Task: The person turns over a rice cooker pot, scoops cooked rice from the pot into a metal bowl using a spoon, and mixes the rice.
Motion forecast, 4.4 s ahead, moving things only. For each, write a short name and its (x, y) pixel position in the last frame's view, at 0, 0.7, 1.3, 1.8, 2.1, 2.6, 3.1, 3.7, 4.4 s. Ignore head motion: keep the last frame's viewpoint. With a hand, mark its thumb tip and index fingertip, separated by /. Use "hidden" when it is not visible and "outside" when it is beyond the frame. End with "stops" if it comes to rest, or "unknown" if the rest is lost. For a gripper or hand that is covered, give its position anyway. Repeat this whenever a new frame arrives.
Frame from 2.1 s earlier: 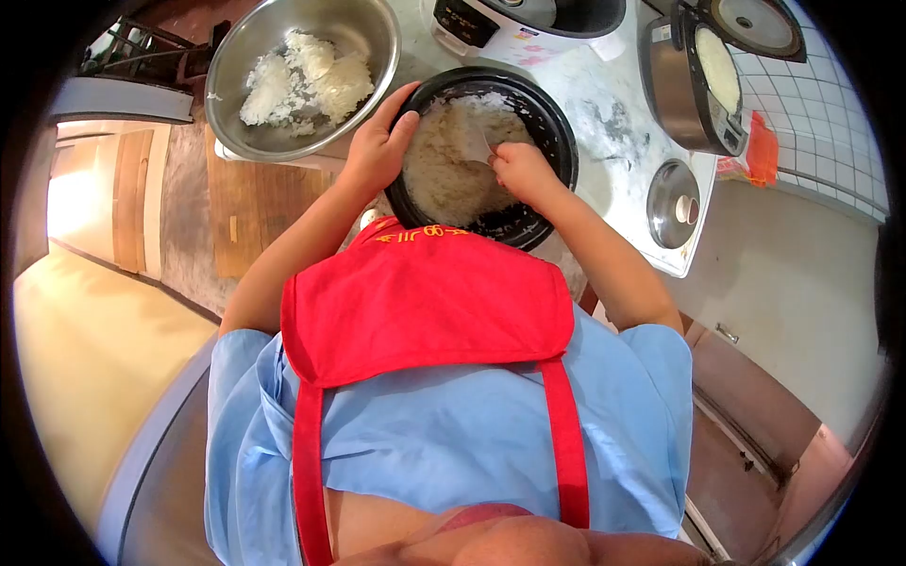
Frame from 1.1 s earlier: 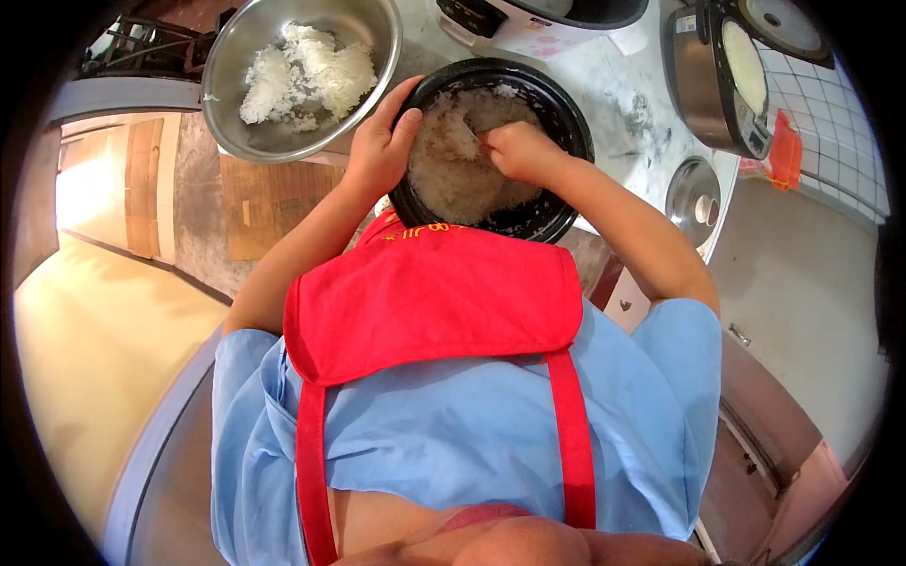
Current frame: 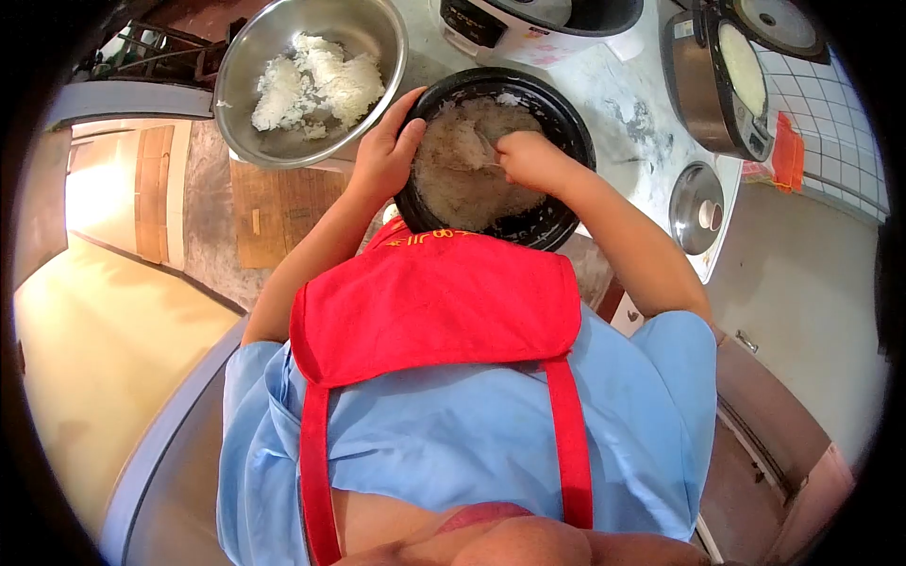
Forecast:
white plastic rice spoon: (480, 147) (472, 150) (461, 176) (456, 179) (456, 187) (475, 176) (314, 59) (519, 167) (468, 184)
right hand: (500, 157)/(501, 159) (493, 163)/(494, 162) (479, 190)/(480, 180) (479, 197)/(479, 187) (483, 211)/(483, 198) (502, 187)/(506, 180) (374, 65)/(365, 54) (565, 175)/(565, 172) (506, 198)/(508, 197)

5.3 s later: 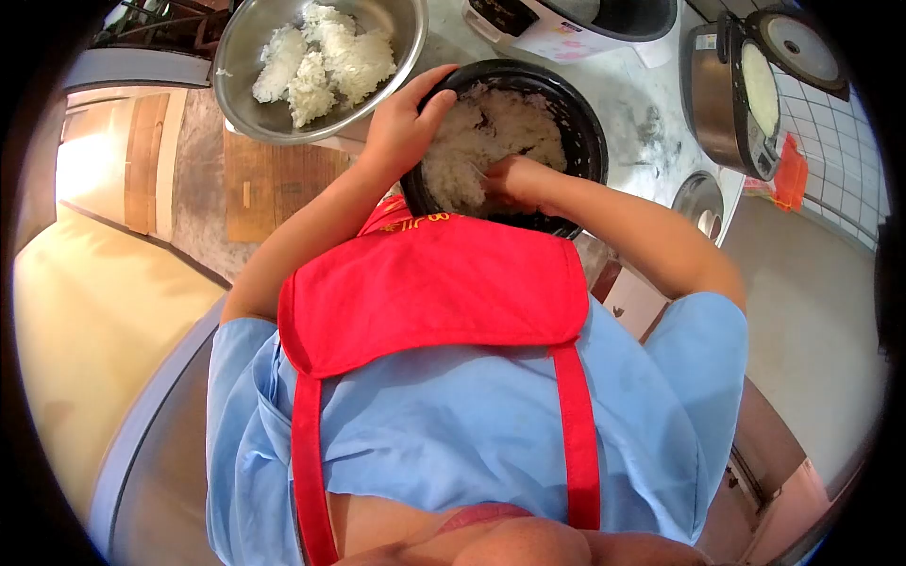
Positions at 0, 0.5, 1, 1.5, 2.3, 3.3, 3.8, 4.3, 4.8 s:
black rice cooker inner pot: (504, 153) (502, 152) (502, 154) (502, 154) (487, 165) (507, 157) stops
white plastic rice spoon: (474, 175) (474, 191) (474, 193) (483, 191) (318, 44) (493, 111) (472, 133) (464, 148) (460, 173)
right hand: (483, 188)/(495, 199) (483, 197)/(488, 207) (481, 196)/(489, 196) (509, 196)/(511, 199) (372, 46)/(372, 39) (533, 140)/(533, 135) (513, 156)/(512, 153) (502, 172)/(496, 169) (489, 195)/(484, 194)

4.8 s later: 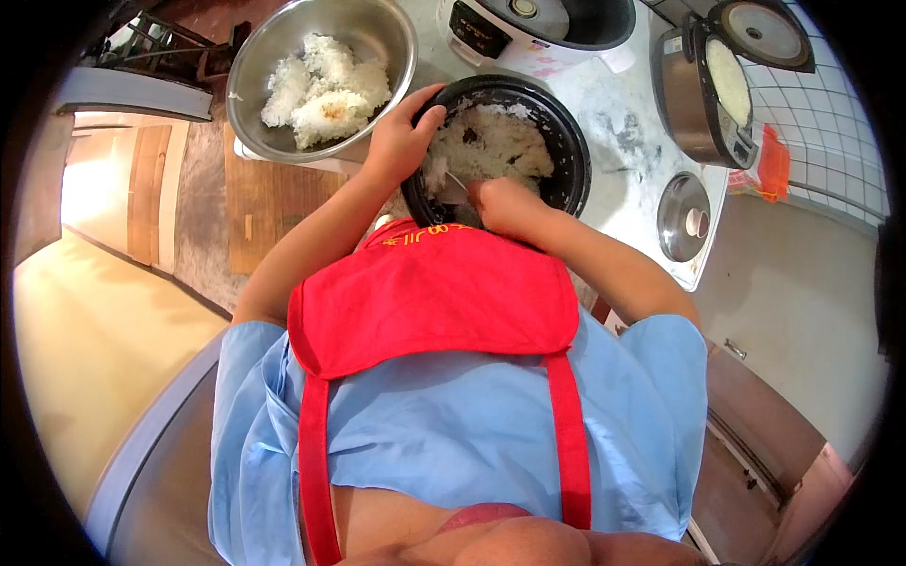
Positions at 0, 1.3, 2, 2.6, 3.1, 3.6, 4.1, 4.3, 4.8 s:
white plastic rice spoon: (453, 187) (505, 115) (496, 161) (485, 179) (471, 210) (464, 205) (469, 163) (465, 166) (450, 173)
left hand: (442, 110)/(441, 89) (436, 125)/(437, 85) (441, 124)/(441, 93) (433, 125)/(432, 97) stops
right hand: (481, 206)/(477, 205) (553, 138)/(545, 129) (535, 177)/(535, 175) (522, 194)/(521, 192) (513, 216)/(512, 215) (493, 206)/(492, 207) (506, 177)/(503, 177) (500, 180)/(497, 181) (487, 191)/(485, 192)

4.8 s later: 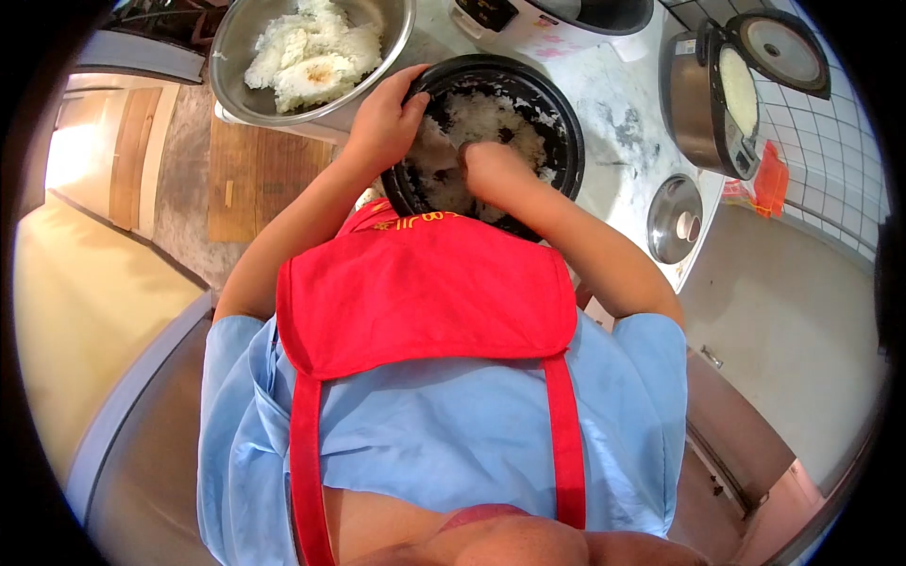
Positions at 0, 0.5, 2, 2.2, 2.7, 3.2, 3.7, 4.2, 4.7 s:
black rice cooker inner pot: (483, 150) (482, 152) (487, 145) (494, 141) (488, 157) (489, 157) (491, 161) (491, 162) (500, 165)
white plastic rice spoon: (436, 149) (445, 161) (460, 75) (504, 165) (470, 199) (506, 116) (486, 121) hidden hidden
left hand: (422, 94)/(425, 67) (422, 96)/(421, 69) (419, 113)/(414, 69) (441, 84)/(453, 48) (458, 93)/(480, 61) (461, 91)/(481, 60) (462, 94)/(485, 62) (465, 94)/(491, 64) (473, 94)/(496, 64)
right hand: (474, 171)/(471, 171) (477, 173)/(475, 173) (519, 88)/(511, 79) (554, 176)/(550, 174) (520, 197)/(516, 195) (540, 135)/(543, 131) (524, 124)/(521, 126) (540, 130)/(539, 132) (548, 184)/(547, 183)

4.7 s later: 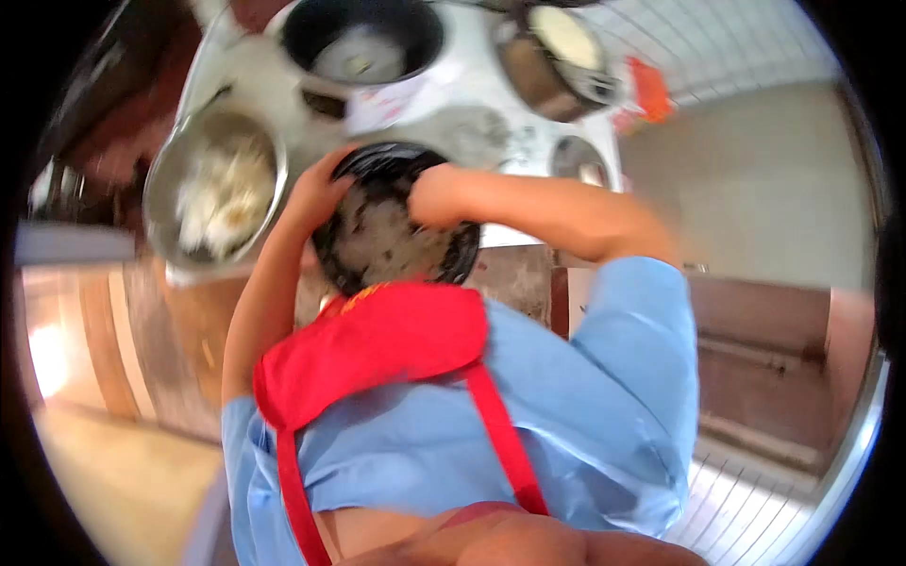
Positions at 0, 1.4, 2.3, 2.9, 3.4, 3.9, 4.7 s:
black rice cooker inner pot: (396, 222) (443, 259) (416, 242) (421, 221) (428, 226) (426, 220) (425, 218)
white plastic rice spoon: hidden (436, 246) (421, 215) (441, 198) (426, 221) (418, 261) (383, 225)
left hand: (348, 180)/(354, 148) (401, 231)/(424, 195) (366, 218)/(378, 183) (362, 208)/(370, 168) (372, 211)/(385, 170) (371, 205)/(380, 165) (369, 202)/(377, 164)
right hand: (442, 216)/(442, 216) (469, 249)/(468, 242) (459, 222)/(458, 222) (481, 214)/(483, 211) (466, 229)/(464, 228) (438, 269)/(439, 266) (415, 234)/(413, 232)

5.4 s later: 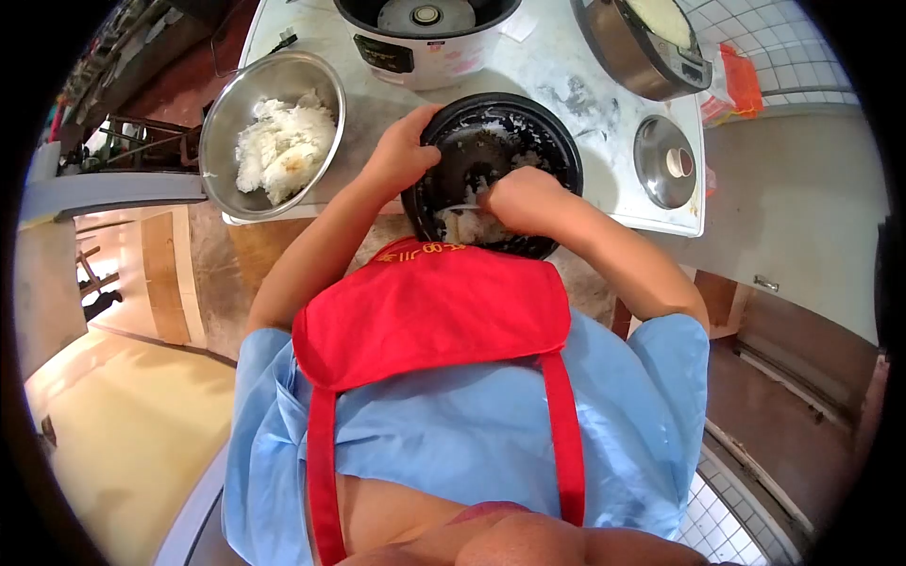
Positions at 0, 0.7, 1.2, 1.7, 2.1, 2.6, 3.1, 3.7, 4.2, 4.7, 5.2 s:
black rice cooker inner pot: (491, 178) (426, 168) (441, 170) (453, 170) (472, 165) (474, 166) (472, 167) (472, 164) (468, 168) (458, 173) (440, 180)
white plastic rice spoon: (463, 211) (500, 146) (456, 112) (419, 152) (471, 184) (479, 122) (459, 130) (468, 131) (444, 150) (421, 113) (283, 137)
left hand: (432, 154)/(446, 113) (351, 196)/(354, 203) (387, 215)/(394, 207) (406, 228)/(406, 206) (415, 255)/(427, 235) (413, 160)/(411, 129) (414, 154)/(406, 129) (414, 147)/(403, 135) (418, 149)/(406, 135) (404, 164)/(396, 148) (265, 218)/(260, 217)
right hand: (506, 208)/(502, 207) (539, 172)/(532, 150) (506, 156)/(490, 115) (463, 173)/(445, 146) (516, 199)/(504, 186) (498, 150)/(498, 126) (494, 134)/(485, 131) (517, 164)/(498, 134) (487, 160)/(470, 142) (475, 122)/(449, 102) (312, 114)/(309, 116)

